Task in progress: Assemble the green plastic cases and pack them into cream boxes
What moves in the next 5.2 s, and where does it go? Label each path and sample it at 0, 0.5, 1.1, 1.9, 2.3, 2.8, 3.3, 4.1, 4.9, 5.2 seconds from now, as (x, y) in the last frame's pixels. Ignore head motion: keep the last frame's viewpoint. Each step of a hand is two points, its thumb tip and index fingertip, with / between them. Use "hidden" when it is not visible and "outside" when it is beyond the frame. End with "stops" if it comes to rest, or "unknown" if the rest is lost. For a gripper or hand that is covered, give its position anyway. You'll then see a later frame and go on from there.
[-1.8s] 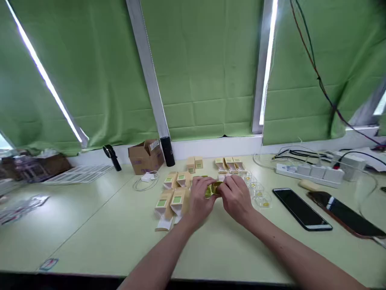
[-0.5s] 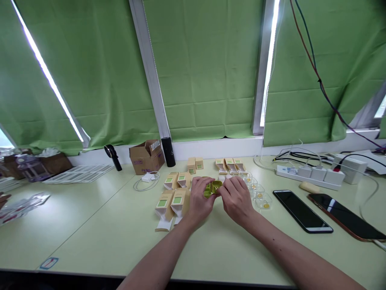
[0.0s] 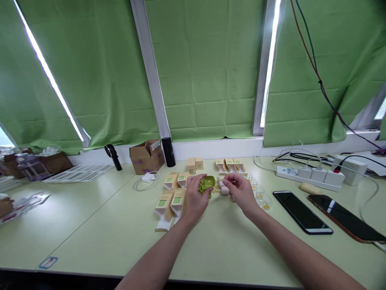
green plastic case lid: (207, 184) (202, 180) (201, 180) (211, 181) (213, 184) (218, 180) (212, 186) (209, 202) stops
left hand: (209, 188)/(207, 176) (205, 183)/(199, 172) (205, 182)/(200, 173) (208, 177)/(211, 186) (209, 178)/(213, 191) (210, 180)/(212, 181) (215, 189)/(215, 179) (209, 209)/(209, 199) (208, 197)/(208, 192) (202, 188)/(201, 185)
right hand: (223, 179)/(225, 182) (224, 178)/(226, 182) (222, 193)/(220, 197) (219, 190)/(219, 181) (217, 191)/(218, 180) (220, 185)/(220, 178) (220, 181)/(221, 195) (225, 177)/(221, 183) (220, 181)/(219, 192) (211, 198)/(220, 208)

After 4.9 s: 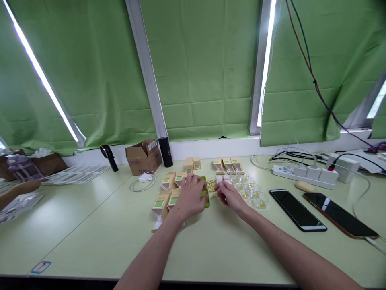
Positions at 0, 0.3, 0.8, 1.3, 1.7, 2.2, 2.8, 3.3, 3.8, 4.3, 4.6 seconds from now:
cream box with green label: (197, 164) (197, 164) (197, 164) (197, 164) (200, 168) (205, 174) (212, 183) (220, 207) stops
left hand: (205, 197)/(205, 191) (199, 188)/(198, 185) (196, 170)/(195, 162) (197, 168)/(195, 158) (197, 170)/(199, 160) (199, 167)/(202, 158) (211, 185)/(213, 175) (214, 202)/(218, 191) (207, 202)/(215, 199) (206, 206)/(213, 210) (219, 215)/(217, 195)
right hand: (217, 180)/(216, 191) (208, 198)/(217, 207) (211, 206)/(217, 211) (211, 207)/(216, 211) (211, 207)/(216, 210) (210, 206)/(215, 209) (225, 177)/(229, 181) (232, 201)/(234, 198) (235, 202)/(232, 193) (235, 198)/(231, 191) (235, 196)/(231, 190)

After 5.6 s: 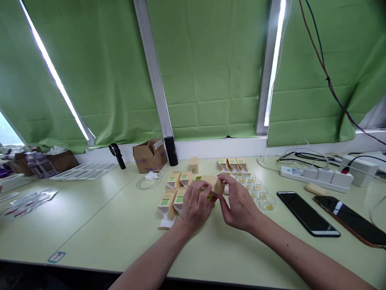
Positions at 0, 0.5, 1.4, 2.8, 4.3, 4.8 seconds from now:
cream box with green label: (212, 186) (216, 187) (214, 186) (213, 188) (213, 187) (205, 179)
green case lid with white insert: hidden hidden hidden (214, 187) (225, 184) (223, 205)
clear plastic case base: hidden hidden hidden hidden (220, 189) (222, 213)
left hand: (213, 193)/(212, 188) (213, 195)/(216, 187) (208, 196)/(211, 185) (213, 195)/(210, 178) (210, 196)/(212, 179) (204, 187)/(198, 171)
right hand: (221, 195)/(218, 178) (222, 197)/(220, 181) (216, 208)/(205, 207) (230, 186)/(223, 182) (228, 177)/(229, 181) (221, 198)/(226, 199)

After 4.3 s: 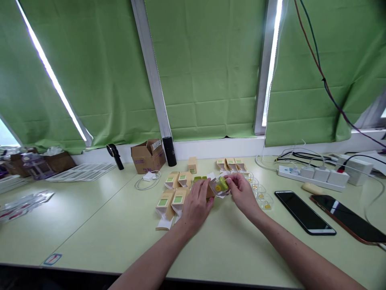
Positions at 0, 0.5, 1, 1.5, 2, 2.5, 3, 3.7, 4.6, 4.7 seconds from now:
cream box with green label: (211, 187) (203, 179) (204, 182) (209, 185) (213, 187) (220, 177) stops
green case lid with white insert: (223, 184) (221, 204) (220, 211) stops
clear plastic case base: (218, 188) (219, 213) (220, 220) stops
left hand: (208, 195)/(210, 179) (202, 187)/(196, 171) (203, 184)/(198, 171) (204, 184)/(203, 175) (207, 187)/(211, 179) (213, 193)/(209, 171) (220, 187)/(217, 170) (214, 196)/(213, 174) (217, 198)/(214, 171) (215, 201)/(214, 172)
right hand: (226, 177)/(227, 181) (219, 198)/(224, 199) (218, 204)/(219, 205) (226, 178)/(222, 180) (220, 187)/(213, 186) (226, 177)/(222, 177) (226, 176)/(226, 175) (221, 181)/(221, 178) (224, 179)/(222, 178) (224, 178)/(223, 177)

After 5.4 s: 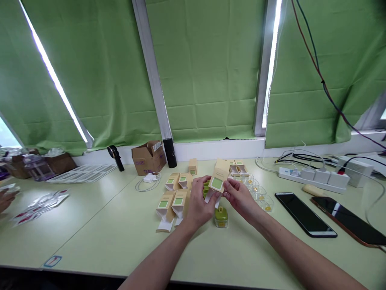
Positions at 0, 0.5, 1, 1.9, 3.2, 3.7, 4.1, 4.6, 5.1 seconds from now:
cream box with green label: (219, 179) (220, 179) (220, 183) (220, 184) (202, 162) (208, 164) (210, 165) (213, 166) (214, 166)
left hand: (217, 192)/(211, 178) (211, 188)/(212, 175) (214, 189)/(211, 175) (213, 182)/(212, 185) (196, 171)/(195, 171) (205, 161)/(205, 168) unknown
right hand: (225, 181)/(218, 180) (226, 180)/(219, 184) (225, 180)/(220, 183) (223, 182)/(223, 186) (228, 178)/(226, 181) (233, 186)/(229, 192) (234, 186)/(229, 191) (232, 188)/(227, 194) (230, 190)/(226, 195)

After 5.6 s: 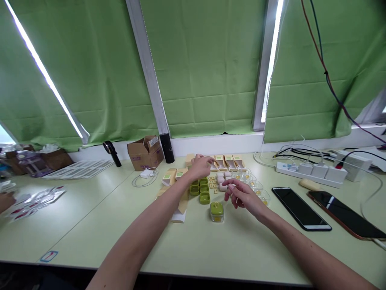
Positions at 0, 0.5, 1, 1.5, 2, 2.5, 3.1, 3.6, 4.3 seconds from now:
green case lid with white insert: (217, 208) (217, 208) (211, 181) (214, 183) (211, 183) (212, 182) (213, 185) (199, 175) (197, 174)
clear plastic case base: (217, 217) (218, 217) (216, 184) (220, 187) (218, 185) (221, 184) (221, 188) (218, 185) (248, 189)
left hand: (209, 168)/(215, 162) (220, 217)/(221, 205) (214, 175)/(213, 181) (206, 176)/(208, 182) (209, 178)/(207, 180) (204, 181)/(206, 182) (207, 184)/(209, 186) (192, 171)/(193, 175) (192, 169)/(192, 175)
right hand: (227, 183)/(223, 188) (223, 191)/(222, 188) (216, 179)/(215, 180) (221, 178)/(216, 183) (213, 189)/(219, 174) (218, 191)/(221, 175) (216, 192)/(217, 177) (218, 190)/(219, 175) (249, 192)/(249, 195)

